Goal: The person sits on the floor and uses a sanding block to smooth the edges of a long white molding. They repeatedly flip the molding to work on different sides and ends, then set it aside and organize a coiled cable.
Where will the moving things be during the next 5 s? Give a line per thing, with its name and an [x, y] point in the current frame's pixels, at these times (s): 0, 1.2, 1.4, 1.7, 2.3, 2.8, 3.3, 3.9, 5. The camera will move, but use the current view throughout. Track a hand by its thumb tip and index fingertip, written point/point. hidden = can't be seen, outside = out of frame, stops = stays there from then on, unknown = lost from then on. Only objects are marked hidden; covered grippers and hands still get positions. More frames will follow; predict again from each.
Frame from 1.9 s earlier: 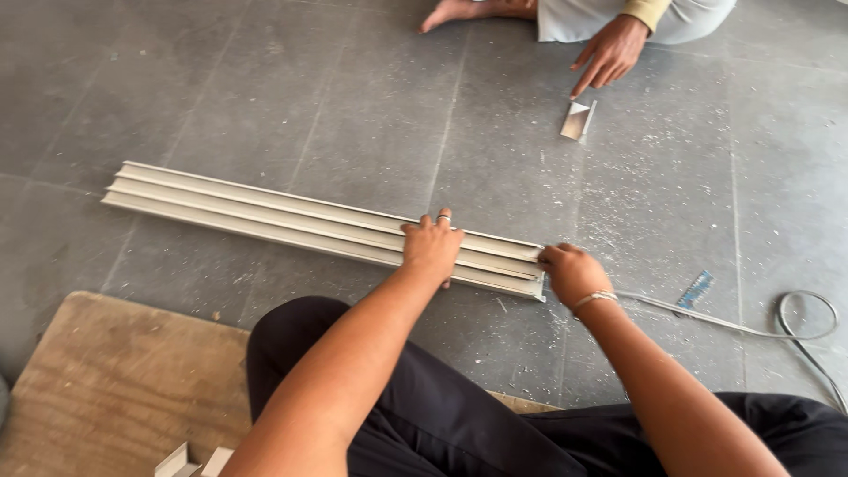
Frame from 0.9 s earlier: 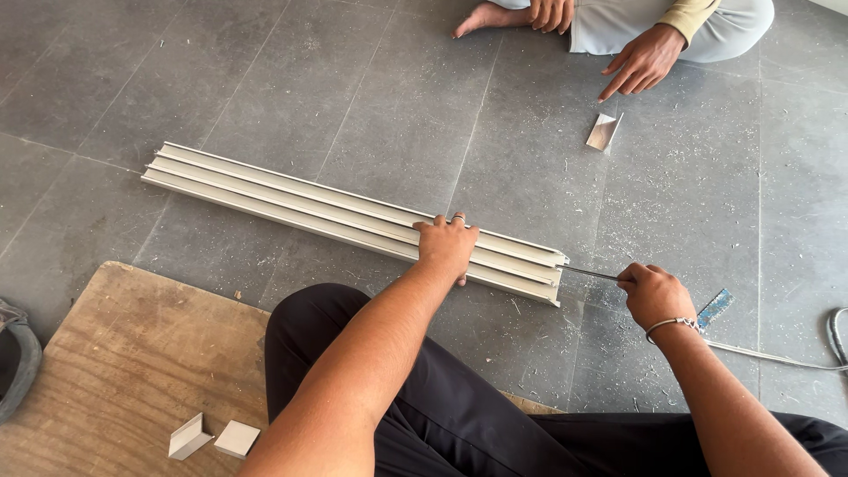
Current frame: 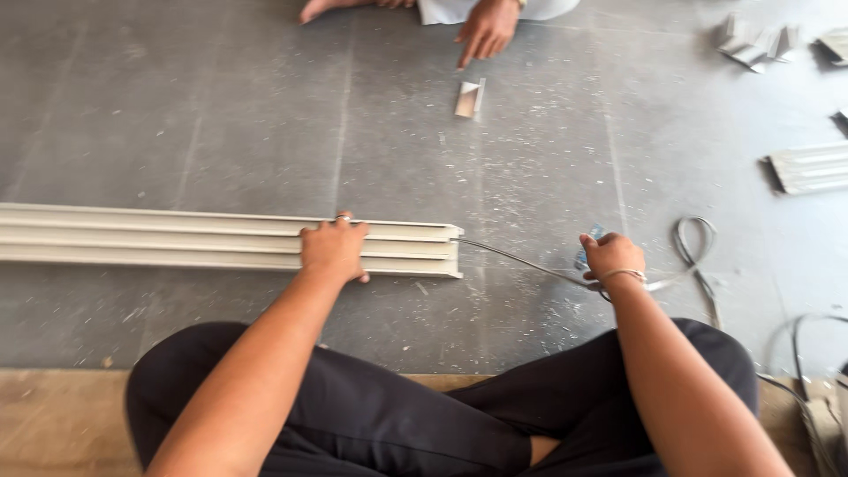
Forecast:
long white grooved molding: [205, 241] [249, 255] [251, 254] [263, 252] [294, 248] [303, 247] [295, 246] [288, 243] [280, 239]
gray cable-like weather strip: [656, 282] [656, 282] [656, 282] [656, 282] [673, 280] [674, 283] [676, 283] [675, 284] [668, 284]
small flat blue blade: [588, 249] [502, 210] [494, 244] [497, 239] [494, 221] [490, 219] [490, 227] [491, 226] [491, 246]
left hand: [365, 283]/[360, 231] [404, 281]/[391, 230] [404, 280]/[391, 230] [414, 278]/[393, 229] [495, 233]/[487, 226] [492, 231]/[485, 228] stops
right hand: [579, 234]/[588, 247] [507, 225]/[510, 223] [501, 254]/[501, 255] [502, 251]/[502, 246] [495, 241]/[494, 236] [492, 240]/[492, 234] [491, 251]/[489, 246] stops

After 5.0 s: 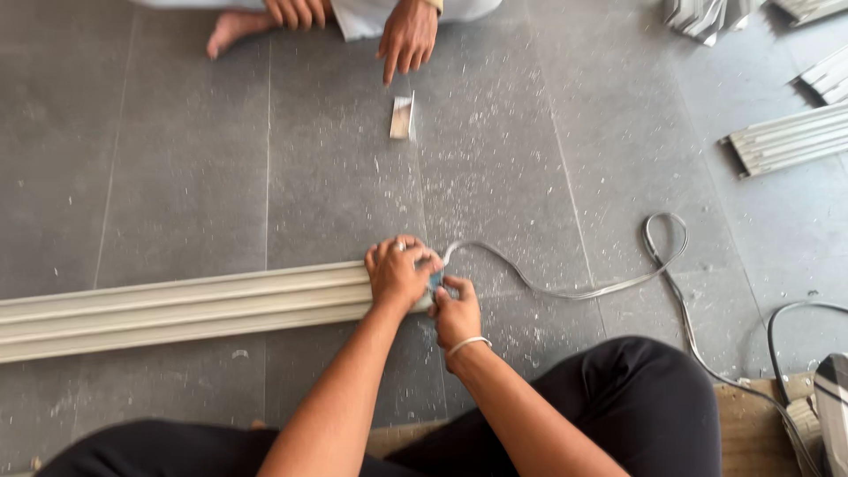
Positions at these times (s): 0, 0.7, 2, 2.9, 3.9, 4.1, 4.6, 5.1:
long white grooved molding: [201, 305] [201, 304] [116, 356] outside outside outside outside hidden
long white grooved molding: [792, 139] [792, 139] [792, 139] [792, 139] [839, 138] [659, 198] [344, 280] [212, 315]
gray cable-like weather strip: [636, 281] [634, 277] [665, 267] [665, 267] [665, 267] [665, 267] [665, 267] [607, 264]
small flat blue blade: [436, 276] [438, 266] [489, 269] [522, 287] hidden hidden hidden hidden
left hand: [439, 262]/[430, 259] [439, 262]/[431, 258] [292, 340]/[315, 290] [375, 292]/[358, 245] [470, 238]/[458, 200] [424, 257]/[404, 213] [304, 312]/[276, 261] [318, 317]/[298, 267]
right hand: [438, 282]/[440, 272] [447, 280]/[450, 271] [394, 343]/[409, 275] [529, 313]/[534, 315] [604, 211]/[604, 186] [495, 249]/[481, 208] [456, 282]/[465, 224] [596, 301]/[620, 292]

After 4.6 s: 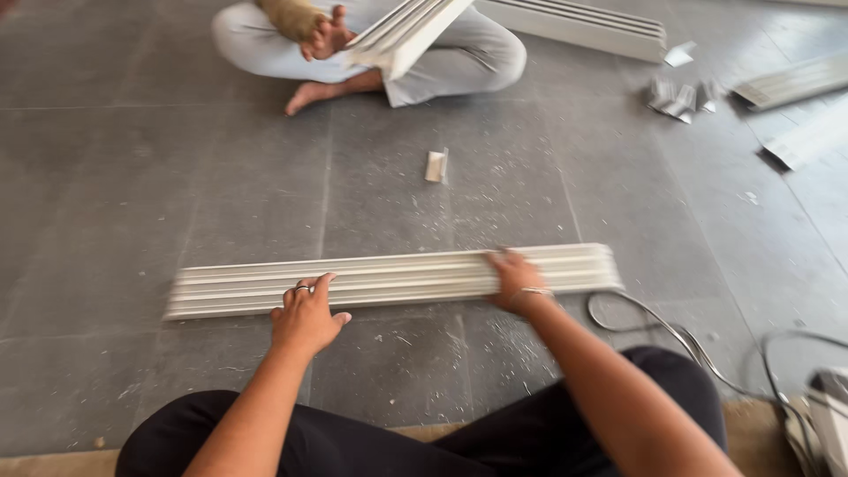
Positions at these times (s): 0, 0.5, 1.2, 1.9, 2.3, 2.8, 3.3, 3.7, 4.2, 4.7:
long white grooved molding: [395, 281] [291, 302] [386, 324] [540, 339] stops
gray cable-like weather strip: [649, 322] [614, 307] [565, 329] [733, 427] [717, 368] [651, 324] [655, 321] [653, 319] [657, 325] [665, 324]
left hand: [348, 320]/[328, 275] [359, 327]/[344, 283] [474, 314]/[466, 284] [789, 438]/[776, 433] [781, 399]/[768, 401] [752, 347]/[732, 350] [728, 333]/[720, 344] [722, 336]/[717, 340] [768, 366]/[732, 351] [722, 344]/[716, 337]
right hand: [480, 305]/[487, 255] [605, 329]/[627, 324] [645, 320]/[638, 299] outside outside [740, 364]/[729, 352] outside outside [754, 378]/[746, 366] [747, 476]/outside

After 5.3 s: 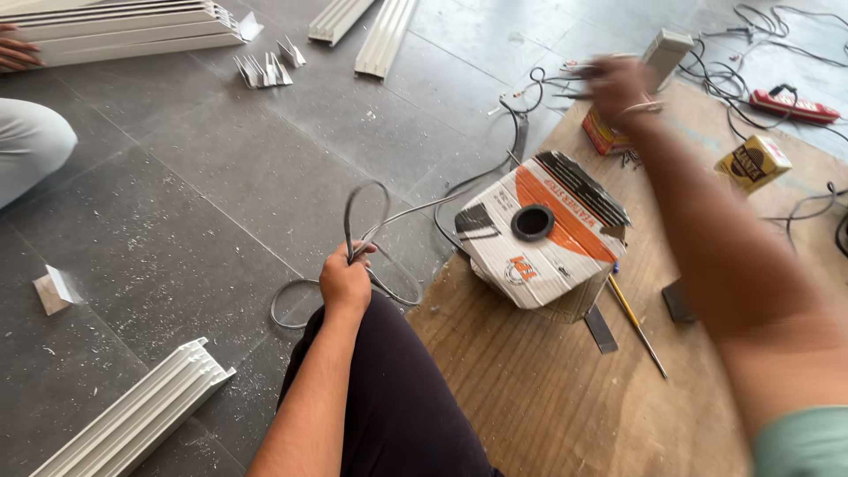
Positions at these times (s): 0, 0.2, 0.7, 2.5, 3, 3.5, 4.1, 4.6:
gray cable-like weather strip: [368, 245] [358, 244] [373, 253] [347, 258] [351, 253] [355, 259] [334, 262] [340, 253]
left hand: [359, 256]/[369, 247] [349, 256]/[354, 240] [388, 257]/[380, 252] [343, 247]/[351, 258] [368, 243]/[364, 250] [342, 245]/[342, 249] [315, 254]/[317, 259] [342, 240]/[353, 250]
right hand: [585, 68]/[572, 68] [416, 169]/[405, 173] [408, 258]/[409, 259] [651, 247]/[649, 250] [379, 226]/[361, 203] [457, 276]/[456, 265] [650, 277]/[664, 276] [404, 229]/[393, 227]

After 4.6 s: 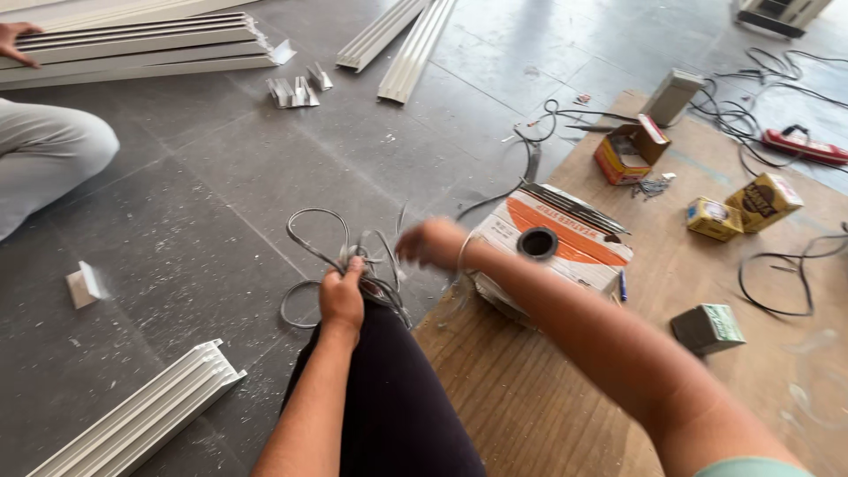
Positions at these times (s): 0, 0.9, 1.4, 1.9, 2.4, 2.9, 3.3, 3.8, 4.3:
gray cable-like weather strip: [354, 265] [384, 277] [376, 271] [374, 284] [380, 277] [380, 264] [393, 277] [379, 275] [388, 288]
left hand: [357, 253]/[366, 263] [382, 264]/[378, 272] [375, 255]/[381, 272] [324, 256]/[342, 272] [374, 255]/[372, 272] [391, 263]/[390, 273] [394, 269]/[390, 274] [385, 269]/[379, 274] [388, 266]/[383, 275]
right hand: [416, 245]/[406, 244] [684, 233]/[706, 247] [397, 269]/[395, 266] [549, 405]/[559, 402] [763, 112]/[760, 58] [417, 308]/[392, 294] [441, 275]/[433, 257] [414, 261]/[428, 250] [541, 307]/[540, 297]

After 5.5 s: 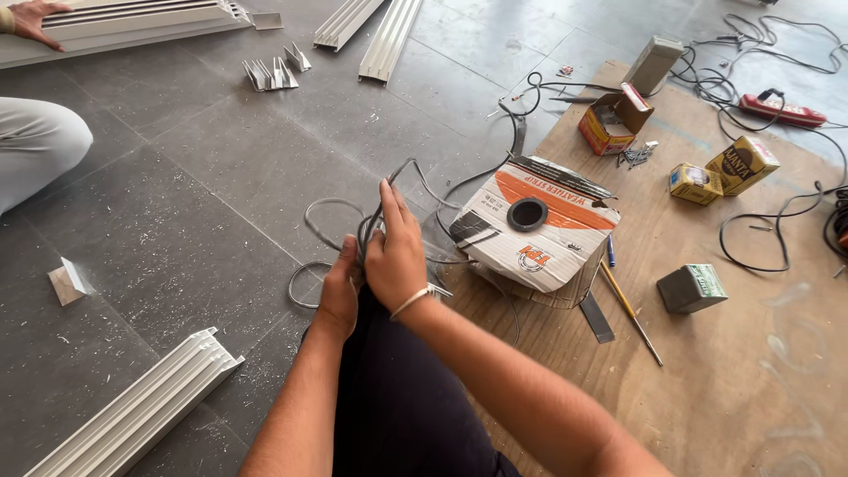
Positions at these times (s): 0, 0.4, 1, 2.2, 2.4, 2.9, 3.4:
gray cable-like weather strip: [371, 245] [380, 267] [388, 265] [349, 229] [345, 232] [344, 242] [341, 243]
left hand: [355, 247]/[385, 251] [354, 241]/[366, 253] [370, 245]/[371, 257] [252, 193]/[248, 217] [125, 204]/[143, 226] [93, 304]/[106, 291] [174, 348]/[162, 331]
right hand: [382, 235]/[388, 182] [528, 167]/[524, 165] [546, 56]/[522, 46] [365, 271]/[370, 255] [355, 265]/[371, 257] [271, 339]/[290, 332] [211, 343]/[211, 350]

